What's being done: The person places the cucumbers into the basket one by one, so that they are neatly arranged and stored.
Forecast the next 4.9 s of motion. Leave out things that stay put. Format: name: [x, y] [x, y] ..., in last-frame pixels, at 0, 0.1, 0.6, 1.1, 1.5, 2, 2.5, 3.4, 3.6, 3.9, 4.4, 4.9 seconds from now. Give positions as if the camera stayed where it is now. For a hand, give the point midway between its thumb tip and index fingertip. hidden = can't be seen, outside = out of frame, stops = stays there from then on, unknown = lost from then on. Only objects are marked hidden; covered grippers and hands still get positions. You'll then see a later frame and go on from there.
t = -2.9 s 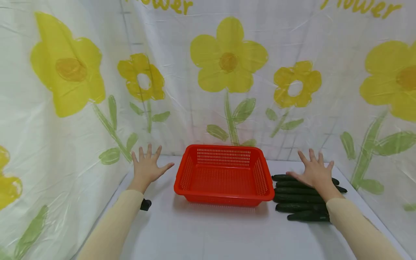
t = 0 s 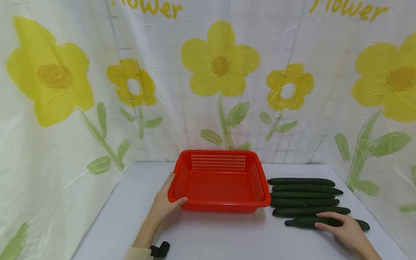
dark green tapered cucumber: [327, 223] [327, 223] [327, 224] [327, 224] [325, 223] [326, 223] [322, 215] [308, 187] [303, 181] [296, 174] [286, 167] [274, 164]
right hand: [313, 219] [315, 220] [315, 221] [317, 222] [314, 221] [314, 220] [310, 212] [301, 186] [296, 180] [289, 173] [279, 166] [267, 162]

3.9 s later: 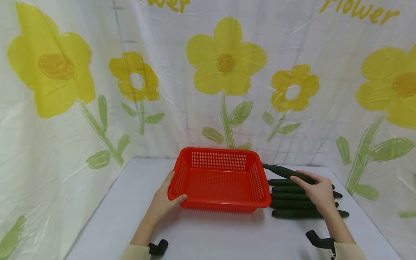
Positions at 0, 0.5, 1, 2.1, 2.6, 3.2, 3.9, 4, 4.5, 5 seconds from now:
dark green tapered cucumber: [298, 176] [288, 169] [277, 165] [257, 159] [250, 154] [236, 151] [224, 155] [223, 155] [223, 157] [221, 161]
right hand: [290, 175] [281, 168] [269, 163] [248, 158] [241, 152] [227, 149] [215, 153] [214, 154] [216, 155] [214, 160]

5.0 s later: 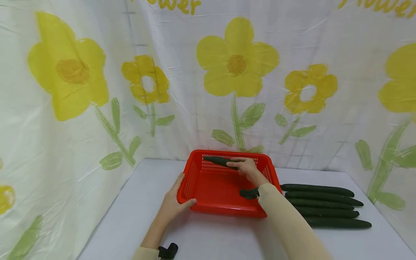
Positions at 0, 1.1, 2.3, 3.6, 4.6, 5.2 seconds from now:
dark green tapered cucumber: [231, 164] [229, 175] stops
right hand: [224, 162] [223, 167] [234, 153] [272, 181] [293, 191] [321, 203]

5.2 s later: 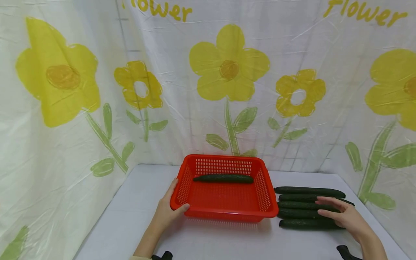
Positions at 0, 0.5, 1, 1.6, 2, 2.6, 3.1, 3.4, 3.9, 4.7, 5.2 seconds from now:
long dark green cucumber: [319, 224] [319, 224] [320, 225] [322, 232] [323, 232] [323, 232] [321, 232] [320, 230] [321, 216] [317, 197] [295, 189]
right hand: [314, 204] [317, 212] [323, 222] [320, 230] [321, 232] [319, 231] [315, 231] [315, 228] [322, 215] [314, 198] [290, 188]

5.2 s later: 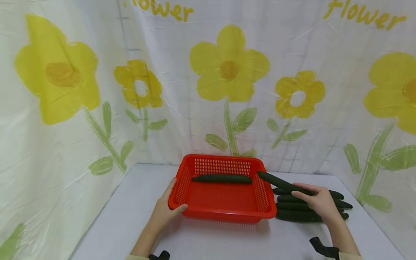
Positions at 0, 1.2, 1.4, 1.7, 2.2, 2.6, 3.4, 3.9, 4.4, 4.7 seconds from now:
long dark green cucumber: [294, 189] [248, 170] [242, 171] [237, 171] [228, 167] [224, 167] [223, 175] [222, 179] [222, 183] [221, 186]
right hand: [288, 188] [242, 170] [236, 171] [230, 170] [220, 166] [217, 167] [216, 174] [216, 178] [216, 180] [216, 176]

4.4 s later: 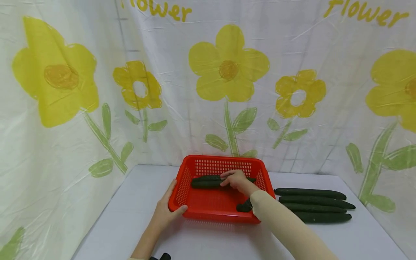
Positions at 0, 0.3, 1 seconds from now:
right hand: [216, 180] [217, 176] [222, 167]

